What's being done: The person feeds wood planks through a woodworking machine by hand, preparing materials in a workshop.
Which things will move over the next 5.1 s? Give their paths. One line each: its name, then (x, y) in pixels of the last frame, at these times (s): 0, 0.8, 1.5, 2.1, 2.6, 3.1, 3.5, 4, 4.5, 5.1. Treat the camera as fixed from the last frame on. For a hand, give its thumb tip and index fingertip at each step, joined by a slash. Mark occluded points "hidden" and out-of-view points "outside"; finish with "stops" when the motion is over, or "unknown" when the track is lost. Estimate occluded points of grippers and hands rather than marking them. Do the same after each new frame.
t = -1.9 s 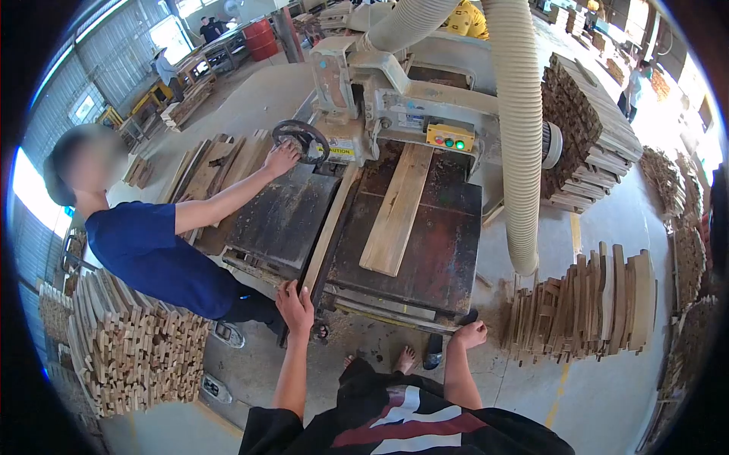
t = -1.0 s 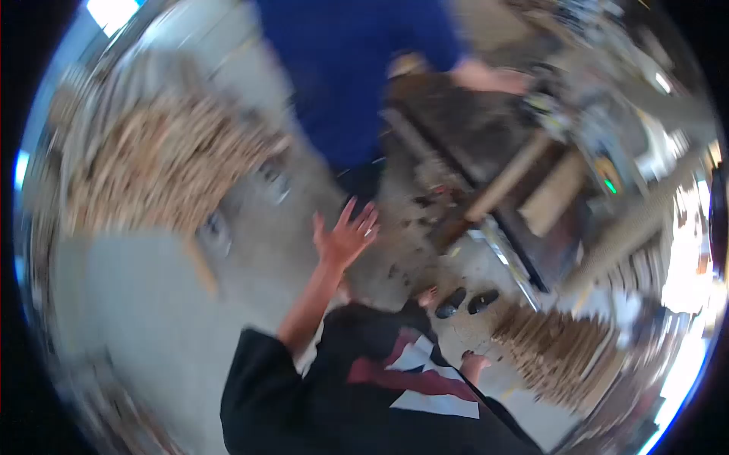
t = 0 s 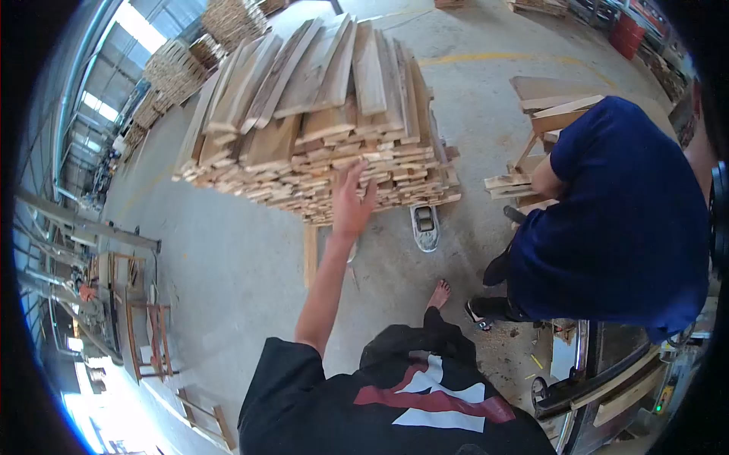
left hand: (377, 183)/(366, 163) (403, 137)/(389, 121) (405, 136)/(389, 120) (410, 141)/(395, 125) (408, 139)/(393, 122) (522, 190)/(529, 176) (602, 194)/(609, 173) (609, 209)/(614, 179) (613, 210)/(620, 181) (612, 208)/(620, 181)
right hand: (495, 373)/(493, 378) (430, 379)/(432, 380) (423, 368)/(419, 372) (407, 366)/(404, 370) (409, 374)/(405, 376) (555, 210)/(558, 211) (499, 326)/(510, 327) (426, 331)/(413, 330) (591, 318)/(579, 324) (606, 307)/(609, 325)

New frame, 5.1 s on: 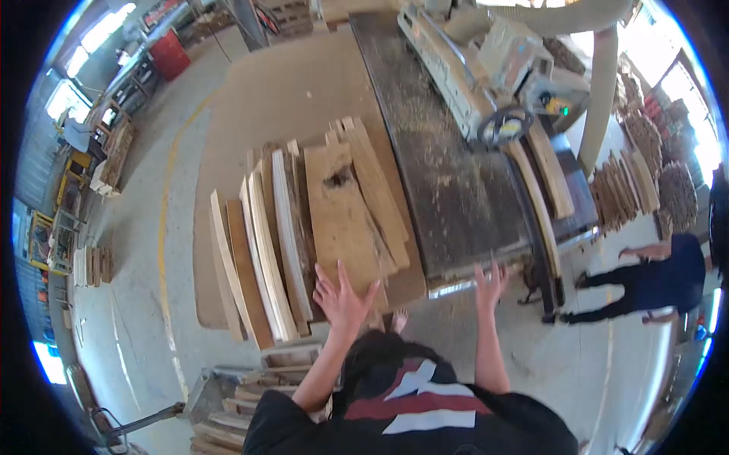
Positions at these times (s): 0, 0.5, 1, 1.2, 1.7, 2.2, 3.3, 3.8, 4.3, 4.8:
wide plank with a dark knot hole: (342, 224) (342, 224) (347, 224) (349, 224) (377, 212) (408, 193) (493, 219) (497, 218) (498, 198) (499, 204)
left hand: (375, 285)/(339, 262) (369, 285)/(336, 264) (366, 287)/(332, 263) (369, 288)/(335, 267) (382, 277)/(378, 273) (427, 258)/(425, 250) (526, 249)/(516, 228) (525, 247)/(513, 225) (520, 233)/(510, 211) (520, 232)/(510, 211)
right hand: (476, 269)/(493, 258) (421, 229)/(441, 205) (484, 272)/(524, 264) (491, 273)/(505, 267) (407, 303)/(405, 267) (431, 269)/(448, 247) (529, 270)/(517, 272) (536, 265)/(524, 269) (531, 238)/(534, 229) (531, 236)/(540, 226)

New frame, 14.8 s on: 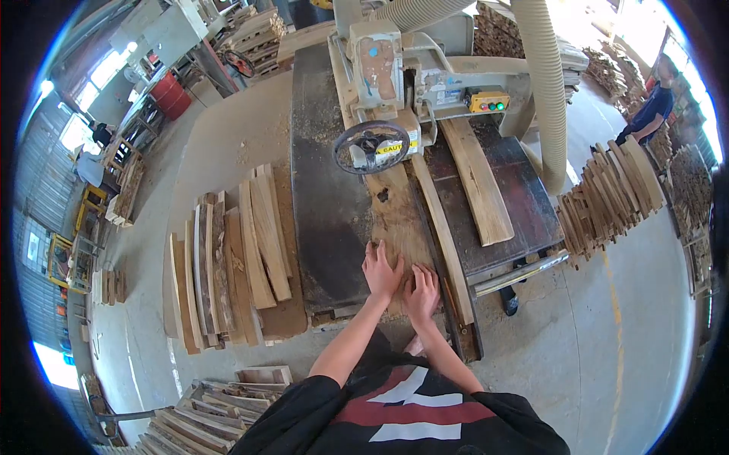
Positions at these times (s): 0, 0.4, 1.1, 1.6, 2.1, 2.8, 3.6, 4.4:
wide plank with a dark knot hole: (400, 231) (400, 230) (398, 228) (398, 229) (398, 230) (393, 212) (372, 188) hidden
left hand: (401, 256)/(380, 241) (400, 256)/(380, 241) (400, 256)/(379, 241) (400, 257)/(380, 240) (400, 256)/(380, 241) (393, 237)/(376, 221) (278, 234)/(274, 230) (253, 250)/(242, 247)
right hand: (413, 279)/(415, 267) (412, 280)/(416, 267) (411, 281)/(415, 268) (411, 281)/(413, 272) (410, 279)/(413, 272) (402, 257)/(406, 251) (384, 174)/(396, 165) (432, 204)/(455, 199)

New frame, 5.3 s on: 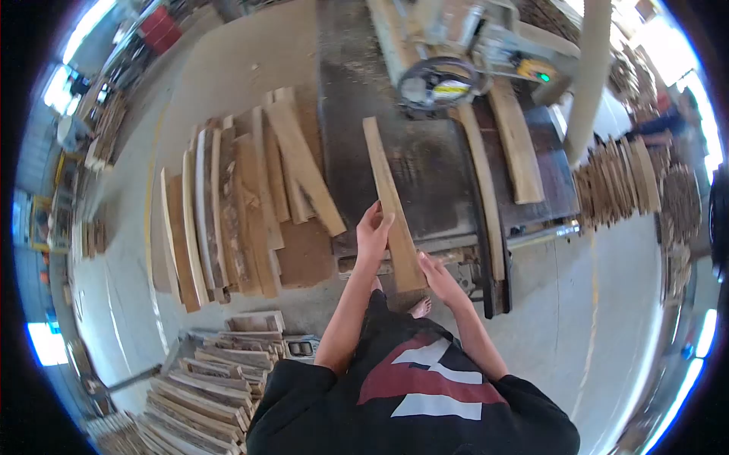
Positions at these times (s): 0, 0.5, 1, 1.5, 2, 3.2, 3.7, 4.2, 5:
long pale wooden strip: (485, 188) (495, 194) (453, 212) (393, 194) (495, 216) (485, 178) (484, 177) (484, 185) (494, 196)
narrow tapered wooden slat: (391, 205) (412, 206) (404, 207) (407, 197) (444, 209) (458, 144) (453, 130) (438, 118) hidden
flat light-brown wooden board: (305, 168) (305, 168) (305, 168) (305, 168) (305, 168) (305, 168) (305, 168) (305, 168) (431, 193)
left hand: (389, 214)/(384, 203) (423, 254)/(405, 244) (407, 260)/(399, 247) (417, 260)/(392, 241) (442, 258)/(425, 242) (455, 173)/(459, 172) (444, 145)/(446, 145) (361, 150)/(336, 138) (455, 227)/(437, 212)
right hand: (418, 258)/(409, 257) (494, 225)/(500, 223) (458, 245)/(460, 237) (419, 247)/(426, 235) (489, 296)/(497, 282) (493, 263)/(501, 253) stops

